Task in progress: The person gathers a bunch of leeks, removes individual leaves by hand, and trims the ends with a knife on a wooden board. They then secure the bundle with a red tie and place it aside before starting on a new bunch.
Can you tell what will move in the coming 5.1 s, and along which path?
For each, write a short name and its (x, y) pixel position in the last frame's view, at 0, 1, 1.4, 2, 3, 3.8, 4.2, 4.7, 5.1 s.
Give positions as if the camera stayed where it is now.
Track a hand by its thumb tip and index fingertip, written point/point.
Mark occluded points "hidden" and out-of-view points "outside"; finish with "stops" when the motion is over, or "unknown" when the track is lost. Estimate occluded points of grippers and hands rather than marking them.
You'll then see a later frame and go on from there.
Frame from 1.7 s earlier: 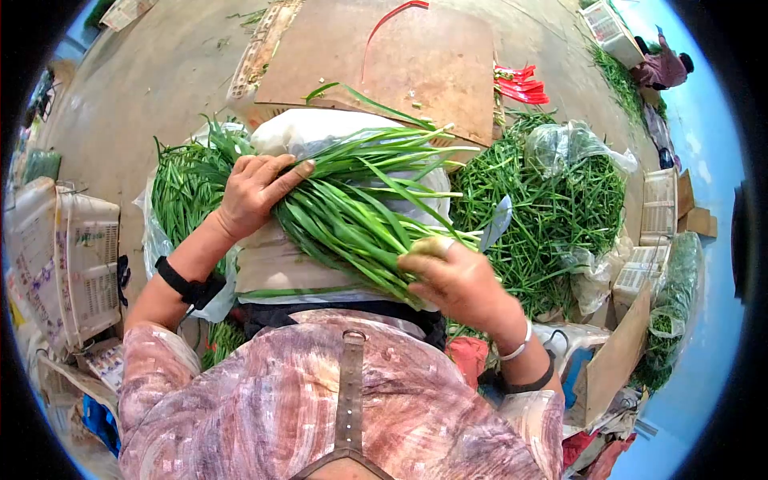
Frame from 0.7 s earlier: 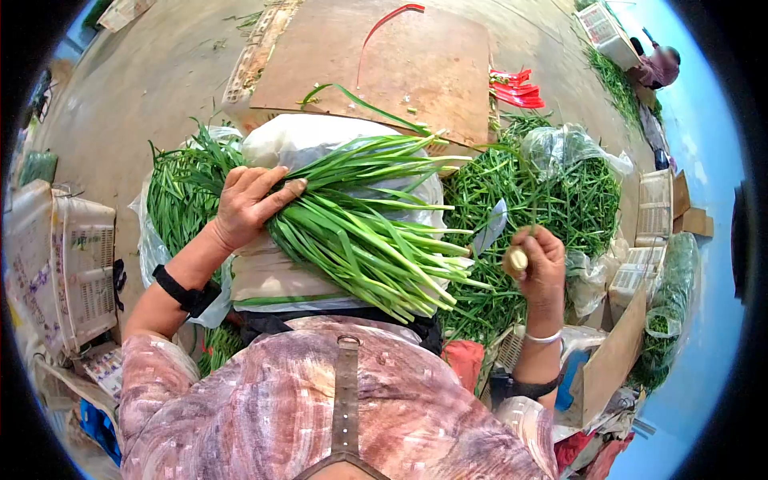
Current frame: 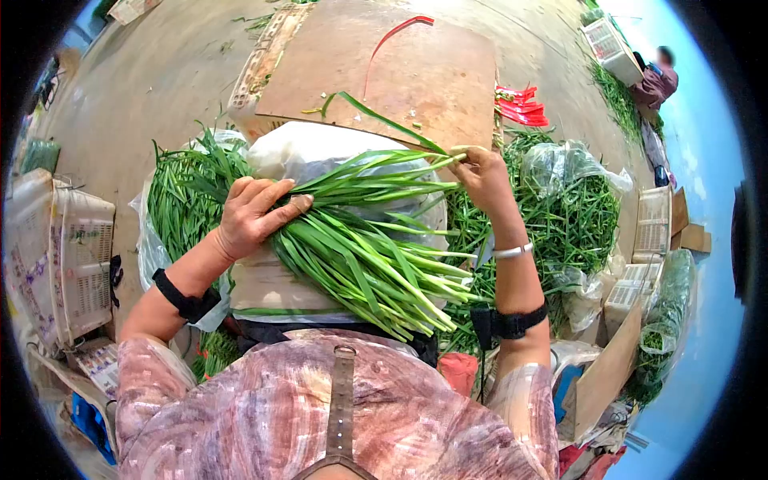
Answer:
bunch of green leeks: (360, 234) (345, 235) (348, 239) (338, 228) (348, 231) (315, 215) (288, 211) (293, 215) (297, 220)
long loose leek leaf: (382, 118) (389, 124) (556, 137) hidden hidden hidden hidden hidden hidden
single leek leaf: hidden hidden hidden hidden hidden (282, 119) (208, 147) (346, 28) hidden
left hand: (285, 211)/(306, 196) (288, 213)/(310, 201) (285, 212)/(306, 196) (271, 198)/(301, 171) (260, 195)/(285, 166) (271, 194)/(286, 166) (190, 171)/(188, 119) (213, 59)/outside (261, 256)/(272, 160)
right hand: (451, 163)/(452, 153) (443, 151)/(440, 151) (528, 177)/(523, 176) (406, 283)/(424, 249) (450, 182)/(445, 185) (342, 268)/(365, 173) (320, 255)/(320, 167) unknown

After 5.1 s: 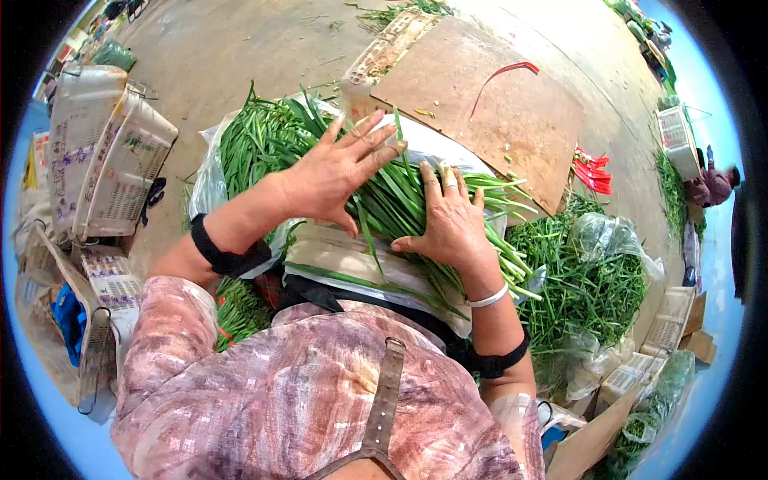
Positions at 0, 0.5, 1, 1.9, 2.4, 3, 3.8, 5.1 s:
bunch of green leeks: (398, 198) (395, 199) (371, 189) (568, 134) (581, 157) (531, 134) (544, 148) (538, 152)
left hand: (350, 219)/(403, 137) (354, 205)/(368, 139) (333, 178)/(343, 185) (412, 239)/(425, 215) (518, 151)/(527, 165) (524, 152)/(547, 180) (529, 158)/(533, 185) (525, 137)/(525, 121)
right hand: (402, 240)/(432, 162) (397, 223)/(446, 140) (380, 240)/(401, 159) (573, 144)/(561, 117) (630, 147)/(611, 103) (561, 135)/(543, 138) (557, 164)/(536, 162) (538, 172)/(521, 160)

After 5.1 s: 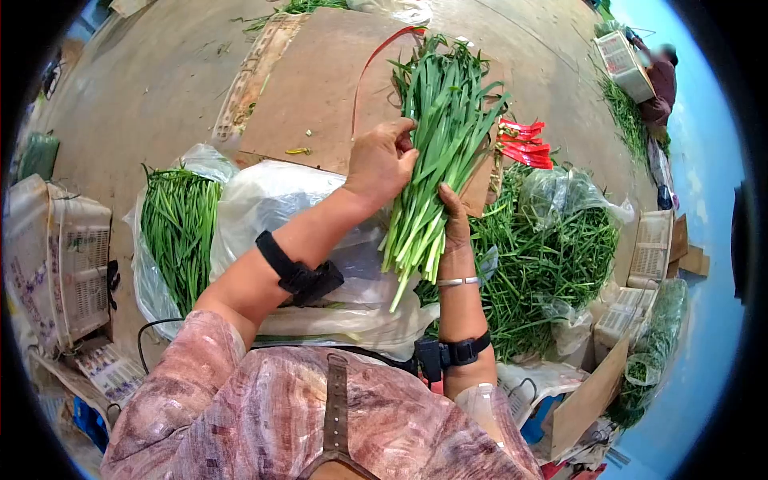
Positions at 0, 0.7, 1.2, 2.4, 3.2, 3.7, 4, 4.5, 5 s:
bunch of green leeks: (440, 156) (426, 158) (421, 150) (437, 154) (424, 146) (419, 146) (420, 150) (420, 152) (433, 161)
bent leek leaf: hidden (349, 143) (318, 130) (428, 76) (366, 83) (346, 115) (374, 52) hidden hidden
left hand: (415, 148)/(412, 126) (359, 158)/(371, 144) (302, 93)/(311, 87) (416, 103)/(442, 103) (397, 81)/(411, 79) (339, 112)/(346, 109) (387, 65)/(387, 60) (492, 23)/(489, 19) (380, 159)/(378, 181)
right hand: (442, 184)/(422, 170) (426, 177)/(415, 171) (414, 177)/(410, 171) (430, 192)/(415, 183) (412, 177)/(409, 170) (411, 177)/(408, 170) (408, 181)/(409, 168) (409, 179)/(409, 167) (445, 181)/(415, 173)

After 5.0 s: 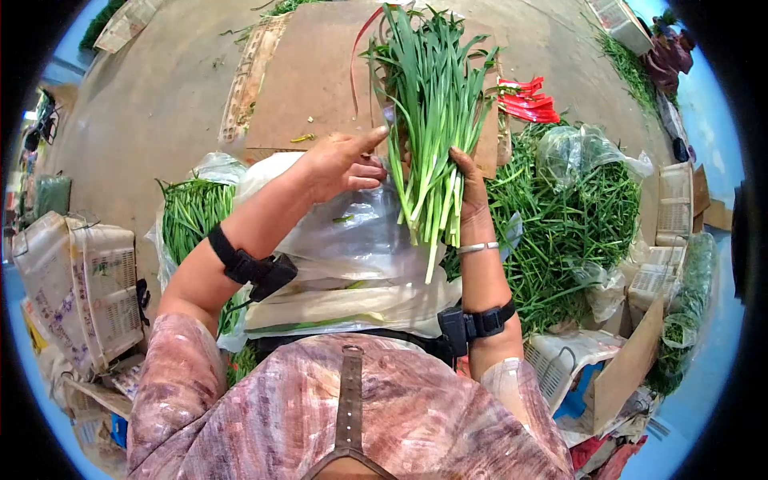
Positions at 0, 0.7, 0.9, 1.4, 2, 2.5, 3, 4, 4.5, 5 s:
bunch of green leeks: (434, 126) (494, 31) (493, 6) outside (524, 35) (483, 50) (437, 69) (442, 80) (434, 80) (431, 83)
left hand: (380, 130)/(383, 153) (515, 56)/(499, 15) (485, 35)/outside (445, 31)/(451, 17) (526, 5)/(520, 15) (411, 118)/(436, 124) (439, 154)/(440, 153) (459, 164)/(453, 158) (448, 150)/(452, 152) (444, 147)/(454, 153)
right hand: (450, 143)/(419, 141) (456, 70)/(470, 48) (445, 57)/(456, 25) (407, 62)/(415, 32) (484, 41)/(486, 28) (461, 61)/(454, 54) (451, 67)/(447, 76) (465, 122)/(467, 117) (452, 130)/(463, 135) (457, 120)/(462, 111)

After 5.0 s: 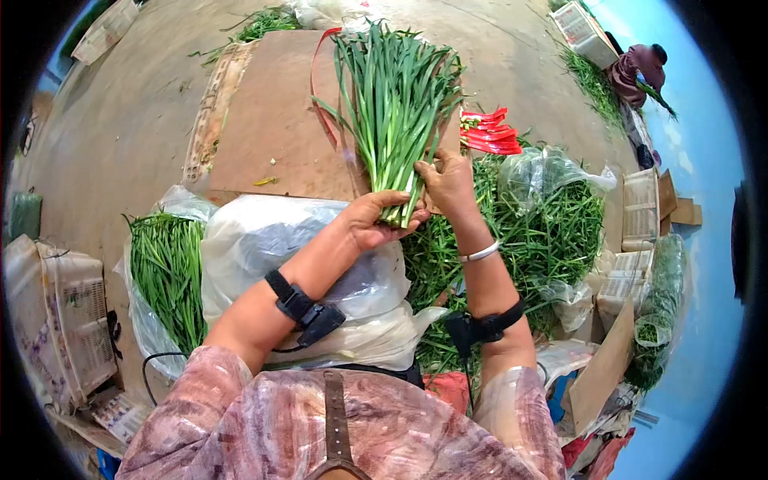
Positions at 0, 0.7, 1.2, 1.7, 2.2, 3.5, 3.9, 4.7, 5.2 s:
bunch of green leeks: (394, 122) (556, 248) (438, 312) (382, 279) (369, 264) (413, 45) (332, 57) (325, 78) (318, 80)
left hand: (406, 190)/(415, 194) (500, 367)/(500, 352) (335, 343)/(333, 357) (260, 321)/(295, 336) (243, 295)/(276, 308) (322, 124)/(326, 98) (311, 129)/(317, 111) (293, 102)/(294, 86) (307, 74)/(298, 59)
right hand: (418, 160)/(424, 149) (522, 428)/(571, 347) (363, 384)/(341, 324) (353, 342)/(286, 263) (316, 300)/(281, 236) (401, 53)/(391, 19) (315, 69)/(311, 49) (306, 85)/(305, 69) (309, 92)/(303, 54)

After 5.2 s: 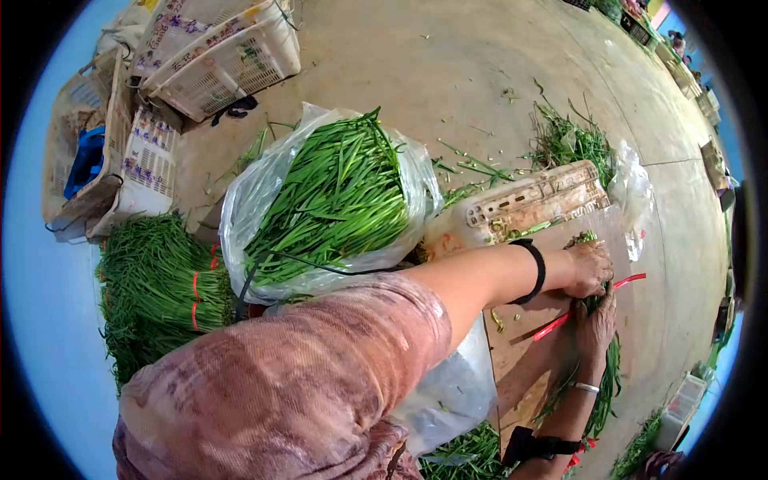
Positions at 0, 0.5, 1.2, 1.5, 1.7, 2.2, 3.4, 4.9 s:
bunch of untrimmed green leeks: hidden hidden hidden hidden hidden (337, 224) (309, 239) hidden
left hand: (598, 295)/(608, 272) (377, 221)/(365, 186) (383, 249)/(373, 213) (382, 247)/(377, 210) (380, 244)/(377, 204) (326, 214)/(343, 187) (292, 220)/(306, 203) unknown
right hand: (582, 303)/(614, 279) (590, 316)/(636, 286) (570, 328)/(600, 304) (569, 327)/(594, 303) (573, 325)/(594, 305) (403, 271)/(433, 230) (329, 203)/(341, 194) unknown

